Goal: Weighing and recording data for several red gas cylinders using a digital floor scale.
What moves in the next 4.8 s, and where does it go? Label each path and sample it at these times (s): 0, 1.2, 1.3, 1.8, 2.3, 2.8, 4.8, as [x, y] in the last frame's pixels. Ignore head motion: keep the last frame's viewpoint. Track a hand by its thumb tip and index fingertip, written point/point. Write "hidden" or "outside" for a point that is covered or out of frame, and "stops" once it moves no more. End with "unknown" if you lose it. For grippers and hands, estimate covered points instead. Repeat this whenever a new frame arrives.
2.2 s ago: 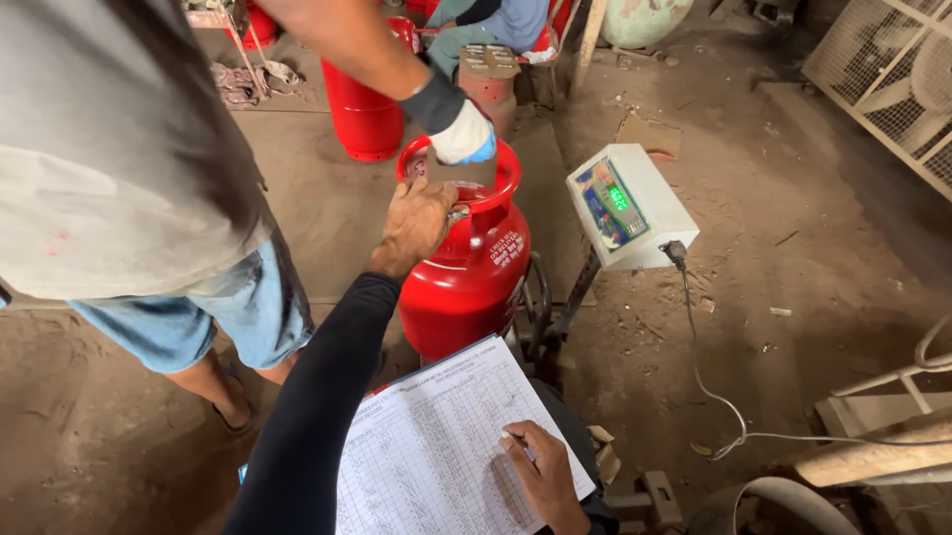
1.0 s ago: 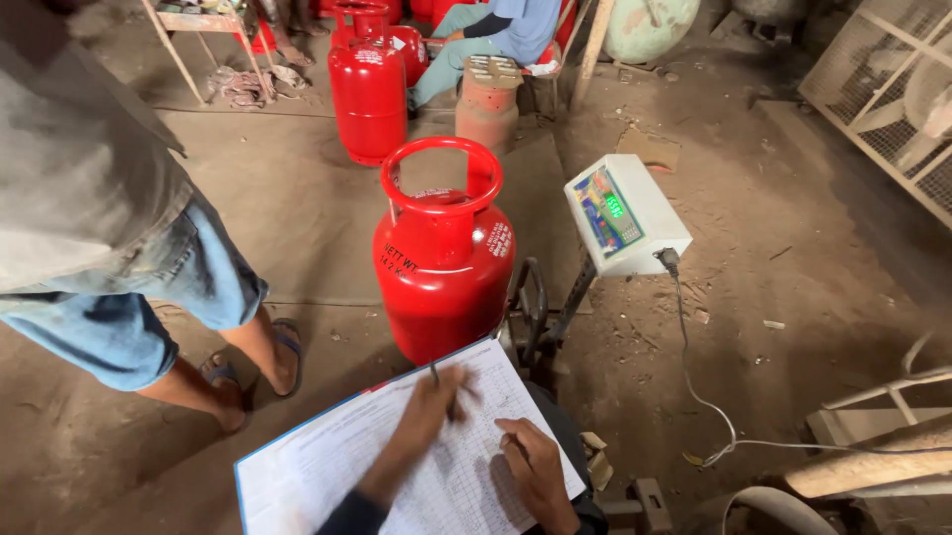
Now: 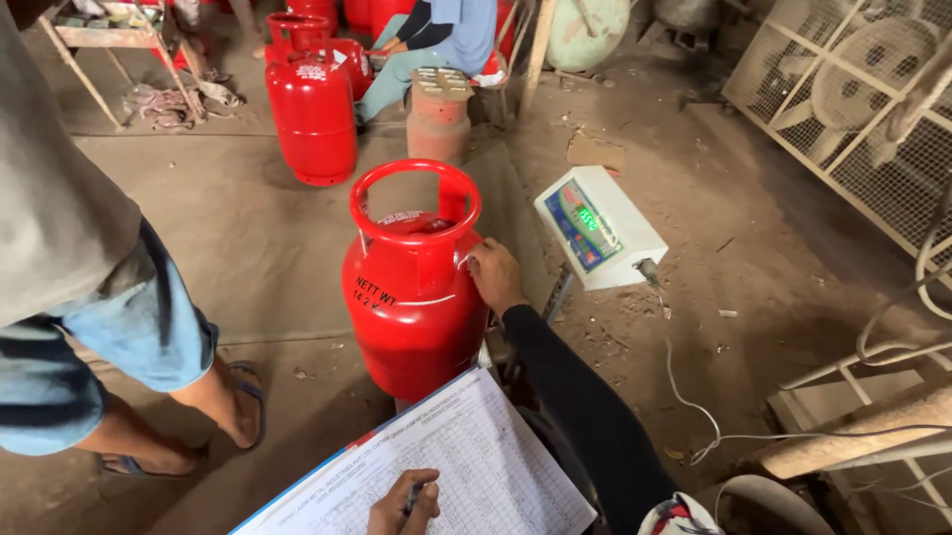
black pen: [411, 499] [443, 526] [465, 500] outside outside outside hidden
left hand: [432, 481]/[433, 481] outside/[400, 527] outside outside stops
right hand: [471, 263]/[467, 260] outside/[437, 531] [451, 502]/[468, 503] outside outside outside unknown

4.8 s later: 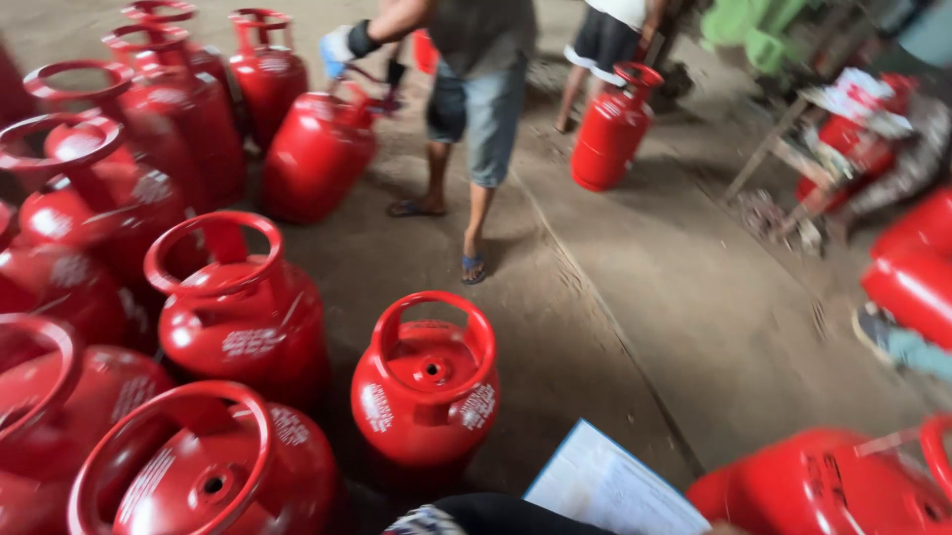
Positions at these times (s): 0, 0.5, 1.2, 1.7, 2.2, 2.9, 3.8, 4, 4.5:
black pen: hidden hidden [764, 529] outside outside outside outside outside outside

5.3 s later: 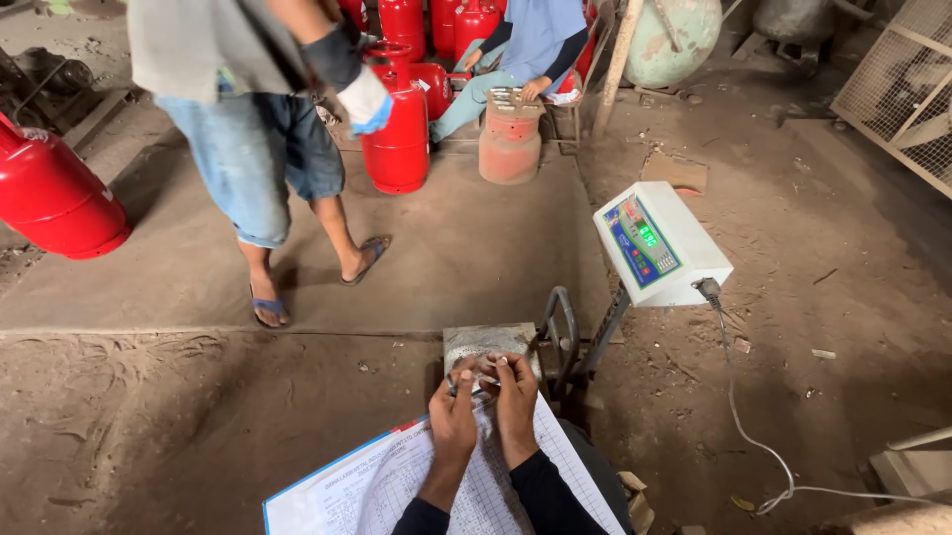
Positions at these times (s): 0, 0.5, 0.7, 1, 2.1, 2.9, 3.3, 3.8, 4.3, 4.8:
black pen: [452, 388] [468, 399] [468, 399] [469, 399] hidden [452, 386] [405, 388] [459, 274] [504, 250] [507, 235]
small white chalk piece: [500, 361] [502, 360] [504, 361] hidden hidden [526, 385] hidden hidden hidden hidden
red gas cylinder: hidden hidden hidden hidden outside outside outside [491, 300] stops
left hand: [468, 372]/[480, 359] [476, 375]/[492, 358] [476, 376]/[492, 361] [477, 373]/[494, 359] [480, 376]/[484, 383] [468, 374]/[479, 385] [417, 367]/[415, 352] [464, 276]/[458, 256] [509, 256]/[498, 242] [520, 237]/[513, 232]
right hand: [502, 359]/[491, 358] [504, 360]/[494, 359] [505, 361]/[496, 360] [505, 358]/[497, 359] [526, 392]/[522, 385] [529, 389]/[526, 383] [529, 396]/[524, 388] [532, 394]/[525, 394] [532, 395]/[524, 396] [531, 395]/[523, 385]

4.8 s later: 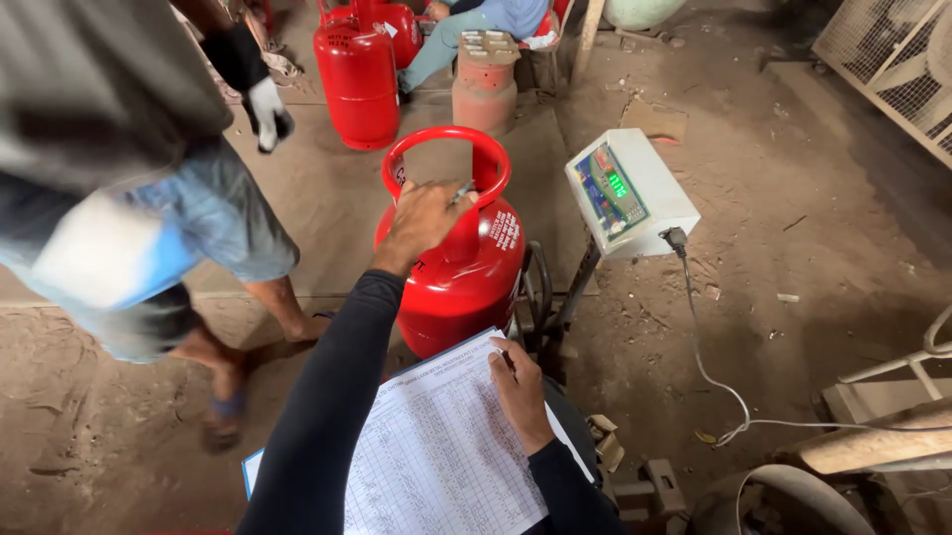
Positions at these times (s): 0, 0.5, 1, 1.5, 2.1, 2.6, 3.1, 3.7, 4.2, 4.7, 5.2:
black pen: [461, 195] [421, 322] [388, 428] [406, 421] [386, 410] [433, 470] [393, 516] outside outside outside [432, 503]
small white chalk piece: hidden hidden [491, 305] [485, 237] hidden hidden hidden hidden hidden hidden hidden
left hand: [473, 196]/[468, 191] [410, 380]/[432, 387] [410, 405]/[418, 413] [424, 405]/[432, 410] [402, 404]/[421, 403] [374, 466]/[408, 461] [337, 507]/[312, 470] [345, 511]/[317, 474] [347, 511]/[319, 473] [348, 512]/[321, 474] [356, 498]/[333, 469]
right hand: [492, 355]/[485, 347] [495, 362]/[485, 345] [495, 311]/[495, 305] [488, 241]/[488, 239] [466, 373]/[465, 365] [427, 491]/[424, 478] [367, 513]/[364, 506] [390, 534]/[389, 534] outside [397, 534]/outside [414, 497]/[413, 502]

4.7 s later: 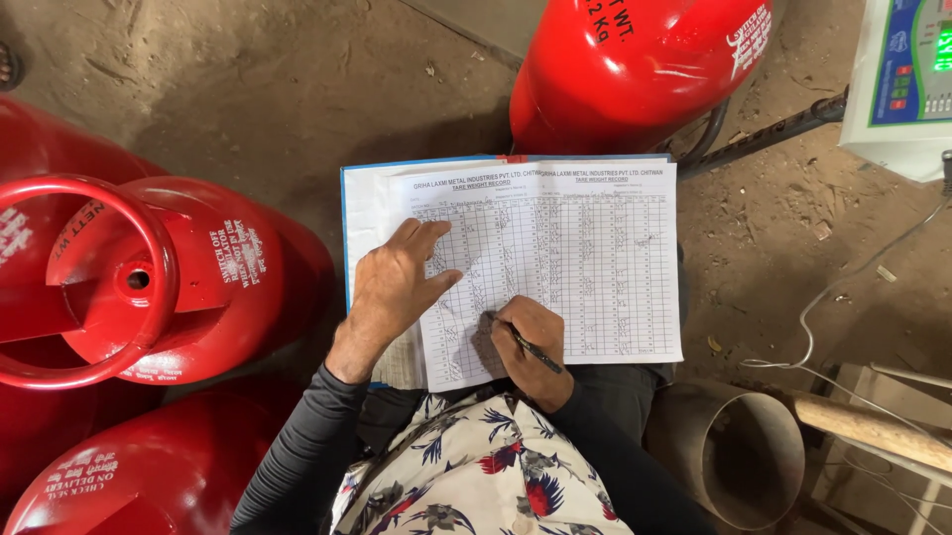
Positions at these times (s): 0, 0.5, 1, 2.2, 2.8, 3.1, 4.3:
black pen: [527, 345] [564, 324] [515, 277] hidden hidden hidden [540, 166]
left hand: [455, 277]/[442, 227] [478, 274]/[462, 230] [539, 238]/[564, 236] [383, 244]/[410, 242] unknown
right hand: [500, 324]/[505, 329] [548, 309]/[542, 312] [547, 272]/[556, 254] [469, 297]/[466, 285] [467, 304]/[463, 294] [467, 304]/[465, 294] [620, 149]/[613, 146]

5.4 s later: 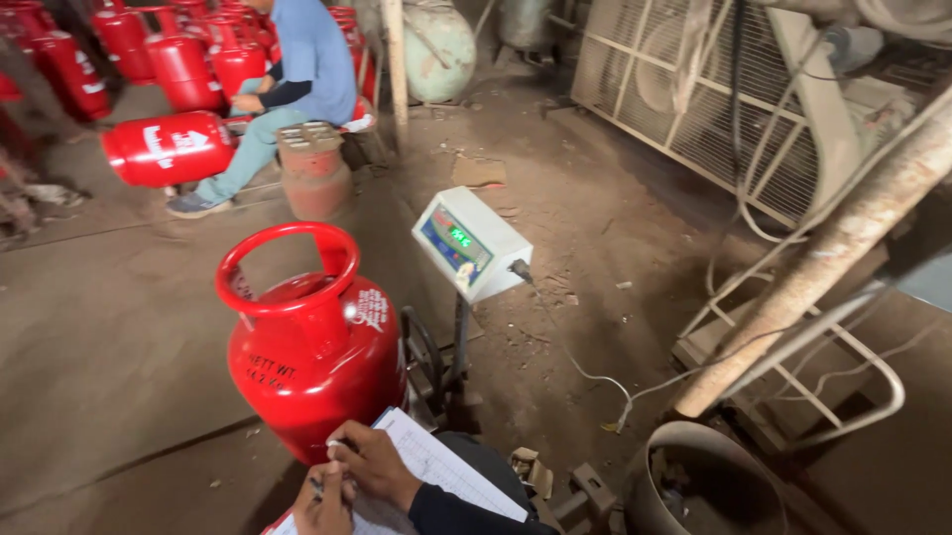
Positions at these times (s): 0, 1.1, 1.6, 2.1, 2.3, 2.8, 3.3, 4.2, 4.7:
black pen: [317, 489] [313, 496] hidden hidden hidden [315, 527] [310, 520] [318, 517] [320, 516]
small white chalk piece: [335, 443] [325, 461] hidden hidden hidden hidden [318, 482] [356, 481] [355, 484]
left hand: [332, 466]/[344, 469] [327, 471]/[340, 491] [335, 482]/[339, 466] unknown
right hand: [332, 447]/[333, 446] [319, 459]/[318, 468] [338, 463]/[331, 454] [288, 498]/[276, 491] [292, 500]/[280, 491] [327, 489]/[327, 482] [316, 480]/[318, 488] [353, 481]/[355, 486] [354, 484]/[354, 486]

